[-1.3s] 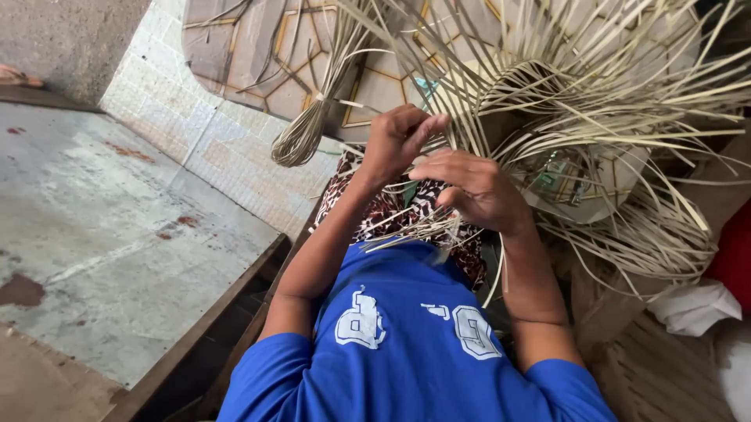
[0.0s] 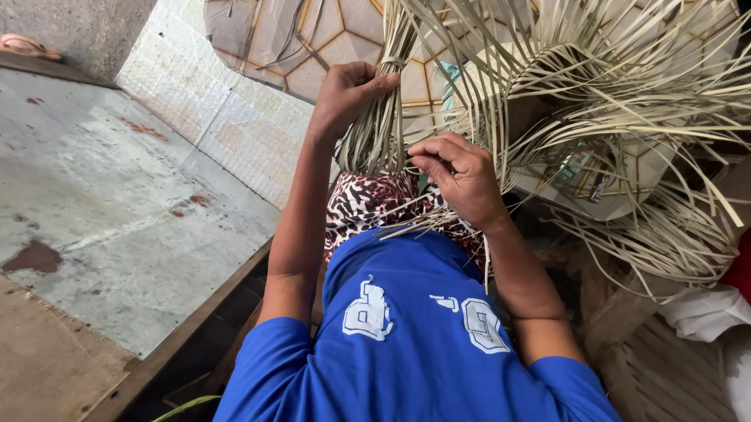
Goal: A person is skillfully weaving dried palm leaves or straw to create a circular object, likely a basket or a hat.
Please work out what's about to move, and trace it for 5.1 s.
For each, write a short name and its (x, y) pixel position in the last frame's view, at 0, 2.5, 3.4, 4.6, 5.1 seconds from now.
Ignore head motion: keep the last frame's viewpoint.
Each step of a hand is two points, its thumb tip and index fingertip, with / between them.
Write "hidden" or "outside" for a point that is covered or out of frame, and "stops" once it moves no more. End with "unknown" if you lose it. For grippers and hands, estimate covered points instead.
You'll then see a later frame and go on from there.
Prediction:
tied bundle of palm strips: (394, 56) (381, 23) (367, 60) stops
single palm strip: hidden (668, 177) (662, 248) (469, 204) (479, 133)
left hand: (395, 78)/(385, 91) (392, 68)/(401, 69) (567, 319)/(607, 313) (487, 134)/(494, 127) (432, 155)/(434, 161)
right hand: (416, 162)/(412, 154) (650, 283)/(674, 269) (700, 327)/(711, 317) (471, 178)/(451, 185) (510, 127)/(510, 118)

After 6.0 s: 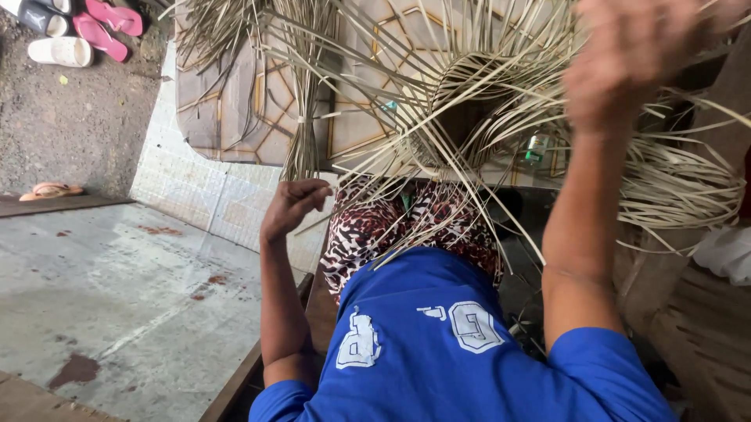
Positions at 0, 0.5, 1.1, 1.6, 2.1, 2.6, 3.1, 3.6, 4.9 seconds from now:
partly woven palm basket: (464, 105) (464, 105) (453, 109) (447, 114) (440, 113) (442, 108) (452, 102) (466, 98) (469, 98)
single palm strip: (434, 115) (373, 138) (404, 128) (396, 130) (398, 126) (399, 128) (414, 137) (409, 133) hidden
left hand: (327, 197)/(332, 192) (365, 144)/(367, 140) (382, 140)/(383, 132) (358, 168)/(355, 170) (334, 180)/(329, 190) (368, 145)/(366, 147) (393, 138)/(401, 131) (400, 139)/(403, 133) (389, 137)/(401, 128)
right hand: outside (375, 143)/(377, 139) (425, 108)/(429, 106) (423, 100)/(427, 97) (427, 100)/(433, 95) (420, 106)/(426, 100) (420, 109)/(426, 108) (427, 134)/(417, 124) (404, 127)/(417, 121)

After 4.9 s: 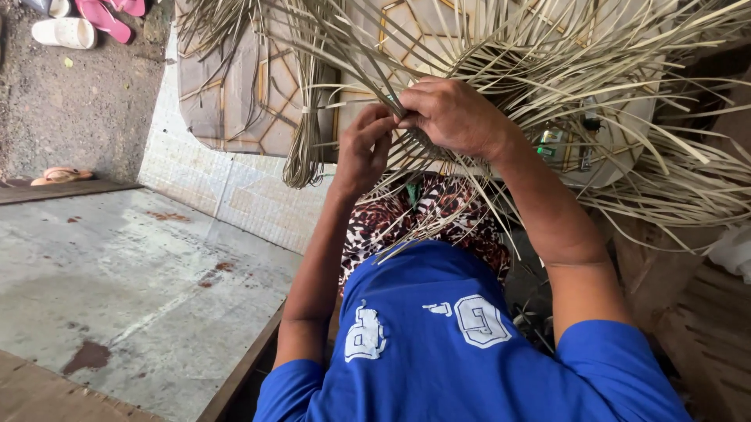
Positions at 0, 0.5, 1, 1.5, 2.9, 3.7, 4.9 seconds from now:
left hand: (389, 133)/(401, 124) (405, 131)/(408, 132) (404, 127)/(405, 130) (402, 119)/(402, 123) (410, 115)/(407, 123) (411, 127)/(409, 128) (412, 112)/(408, 128)
right hand: (404, 123)/(417, 118) (412, 137)/(412, 133) (406, 124)/(413, 111) (435, 150)/(424, 152) (418, 122)/(418, 121) (424, 102)/(429, 89) (414, 145)/(425, 138)

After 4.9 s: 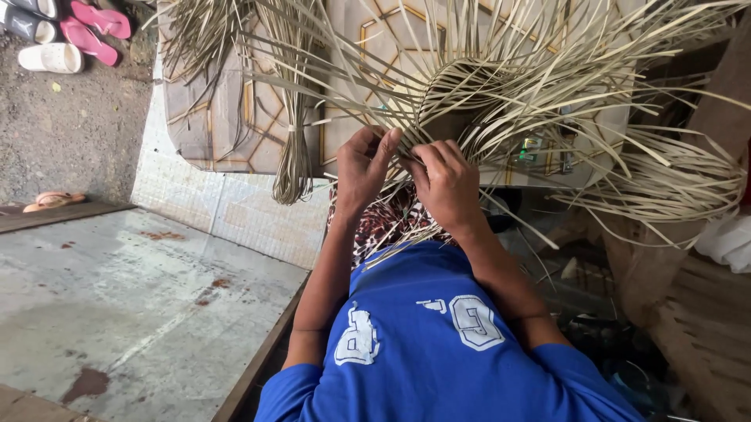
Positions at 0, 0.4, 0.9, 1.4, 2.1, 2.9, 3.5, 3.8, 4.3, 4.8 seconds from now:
partly woven palm basket: (452, 113) (457, 115) (456, 123) (456, 129) (461, 130) (465, 132) (465, 127) (460, 116) (437, 116) (441, 115)
left hand: (399, 132)/(397, 147) (400, 132)/(395, 153) (400, 137)/(393, 157) (401, 138)/(394, 154) (404, 139)/(393, 156) (415, 135)/(403, 148) (414, 133)/(400, 151) (404, 132)/(394, 149) (417, 126)/(406, 131) (411, 125)/(406, 129)
right hand: (404, 162)/(414, 155) (418, 165)/(419, 155) (433, 189)/(430, 185) (481, 237)/(480, 236) (517, 262)/(517, 263) (525, 261)/(524, 262) (502, 233)/(503, 233) (509, 243)/(506, 245) (434, 179)/(434, 193) (321, 148)/(322, 149)

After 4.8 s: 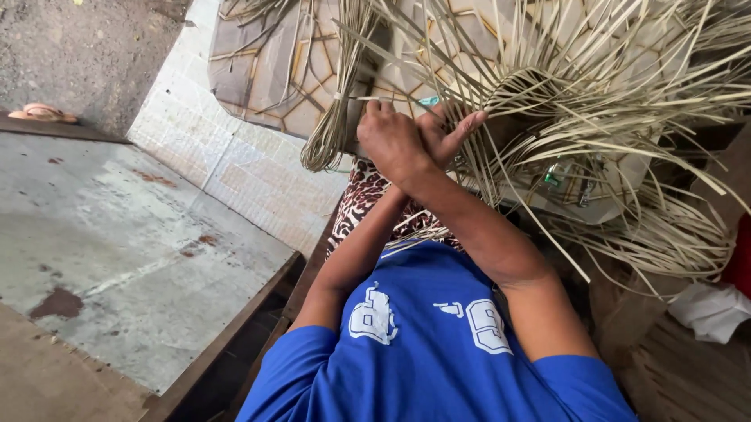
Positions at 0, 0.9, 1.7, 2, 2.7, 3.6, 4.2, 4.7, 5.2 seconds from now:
left hand: (477, 119)/(467, 124) (480, 121)/(471, 126) (473, 127)/(469, 127) (472, 122)/(467, 128) (466, 119)/(467, 118) (446, 122)/(438, 138) (435, 132)/(435, 142) (441, 139)/(446, 133) (440, 130)/(442, 134)
right hand: (377, 125)/(378, 125) (490, 131)/(486, 129) (457, 80)/(457, 76) (487, 117)/(480, 115) (477, 124)/(481, 122) (457, 127)/(447, 124) (488, 138)/(510, 85) (433, 121)/(441, 118) (450, 135)/(449, 137)

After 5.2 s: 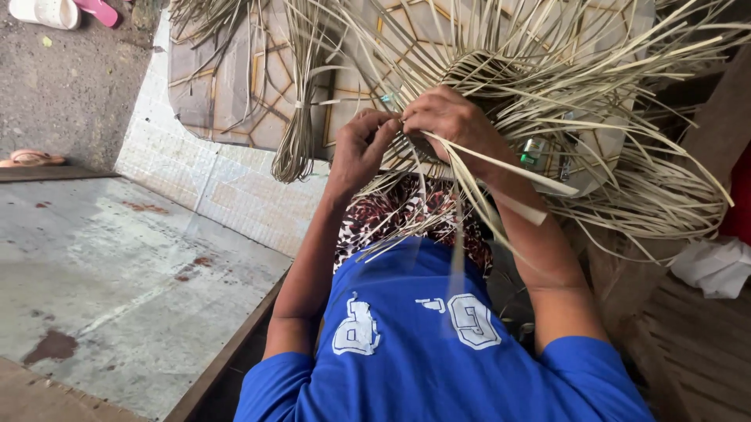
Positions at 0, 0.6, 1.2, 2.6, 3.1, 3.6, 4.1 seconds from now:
left hand: (395, 125)/(400, 127) (399, 120)/(399, 124) (403, 127)/(403, 122) (407, 127)/(414, 122) (409, 120)/(416, 121) (407, 112)/(415, 111) (409, 110)/(414, 116)
right hand: (409, 127)/(409, 129) (411, 126)/(409, 130) (409, 114)/(413, 110) (404, 99)/(405, 99) (413, 102)/(408, 103) (421, 101)/(417, 100) (418, 104)/(423, 98)

